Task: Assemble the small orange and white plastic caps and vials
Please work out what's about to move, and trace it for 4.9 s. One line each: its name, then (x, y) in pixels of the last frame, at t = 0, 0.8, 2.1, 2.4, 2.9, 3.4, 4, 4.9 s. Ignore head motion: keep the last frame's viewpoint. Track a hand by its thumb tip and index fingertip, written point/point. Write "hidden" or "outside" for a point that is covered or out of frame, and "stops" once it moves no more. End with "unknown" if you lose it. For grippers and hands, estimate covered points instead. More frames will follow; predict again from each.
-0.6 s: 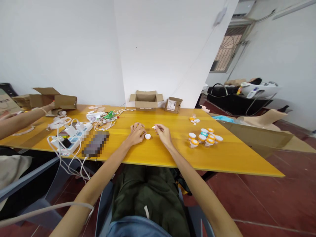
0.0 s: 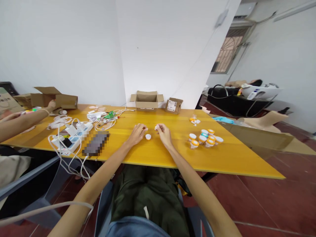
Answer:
small white plastic cap piece: (157, 127) (154, 129) (149, 130) stops
right hand: (156, 125)/(154, 127) (152, 128)/(153, 128) (150, 130)/(149, 129) (149, 131)/(149, 129) stops

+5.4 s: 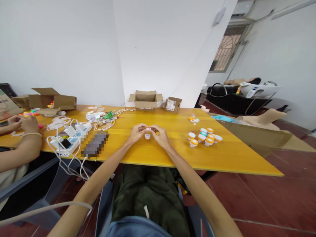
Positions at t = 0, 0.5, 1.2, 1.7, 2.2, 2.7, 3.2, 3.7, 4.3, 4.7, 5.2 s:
left hand: (150, 130)/(148, 130) (149, 130)/(148, 128) (148, 128)/(149, 127) (148, 129)/(150, 127) (149, 131)/(151, 128) (150, 131)/(151, 129) (149, 131)/(151, 130) (151, 136)/(153, 130) (152, 140)/(152, 130) stops
right hand: (148, 130)/(146, 131) (149, 129)/(149, 129) (148, 130)/(148, 129) (148, 130)/(148, 130) (147, 131)/(148, 130) (148, 129)/(149, 130) (148, 129)/(149, 131) (151, 127)/(152, 129) (150, 129)/(150, 130) (148, 132)/(147, 133) (148, 134)/(146, 134)

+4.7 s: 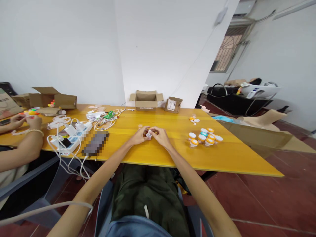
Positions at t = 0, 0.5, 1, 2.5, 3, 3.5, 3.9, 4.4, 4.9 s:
left hand: (152, 140)/(152, 129) (152, 139)/(152, 129) (152, 139)/(152, 130) (152, 139)/(151, 135) (152, 139)/(149, 137) stops

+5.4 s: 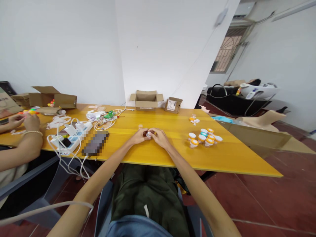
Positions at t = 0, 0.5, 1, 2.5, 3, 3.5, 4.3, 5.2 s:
small white plastic cap piece: (149, 132) (149, 132) (146, 126) (147, 128) (146, 129) (147, 130) (145, 129) (149, 133)
left hand: (152, 139)/(149, 137) (152, 139)/(150, 136) (150, 131)/(149, 127) (151, 134)/(150, 128) (150, 133)/(149, 128) (151, 136)/(151, 131) (146, 129)/(147, 129) (150, 135)/(153, 131)
right hand: (148, 134)/(146, 134) (148, 133)/(145, 134) (147, 131)/(147, 131) (149, 127)/(147, 134) (148, 130)/(147, 131) (147, 133)/(148, 131) (148, 133)/(148, 132) (148, 136)/(150, 132)

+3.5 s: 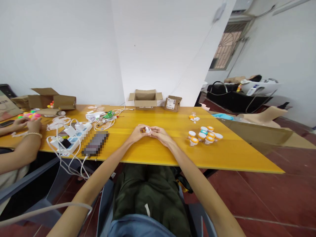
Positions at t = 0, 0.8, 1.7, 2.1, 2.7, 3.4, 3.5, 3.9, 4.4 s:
small white plastic cap piece: (147, 129) (145, 128) (149, 132) (148, 133) (147, 132) (147, 128) (147, 128) (150, 129) (153, 128)
left hand: (151, 135)/(150, 130) (146, 129)/(147, 129) (150, 135)/(153, 131) (150, 137)/(151, 134) (149, 135)/(149, 132) (148, 130)/(149, 131) (149, 131)/(149, 133) (150, 130)/(150, 130) (153, 141)/(151, 135)
right hand: (147, 133)/(148, 130) (148, 132)/(148, 131) (148, 136)/(150, 132) (148, 138)/(150, 134) (148, 140)/(148, 136) (151, 131)/(150, 129) (151, 130)/(149, 127) (149, 130)/(149, 131) (152, 130)/(154, 129)

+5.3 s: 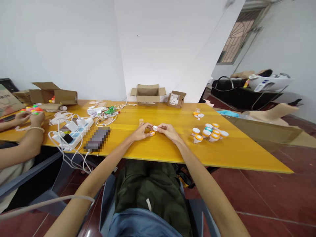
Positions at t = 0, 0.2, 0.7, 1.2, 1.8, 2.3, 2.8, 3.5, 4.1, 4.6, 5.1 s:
right hand: (154, 130)/(155, 130) (154, 129)/(155, 130) (152, 129)/(152, 131) (150, 131)/(150, 132) stops

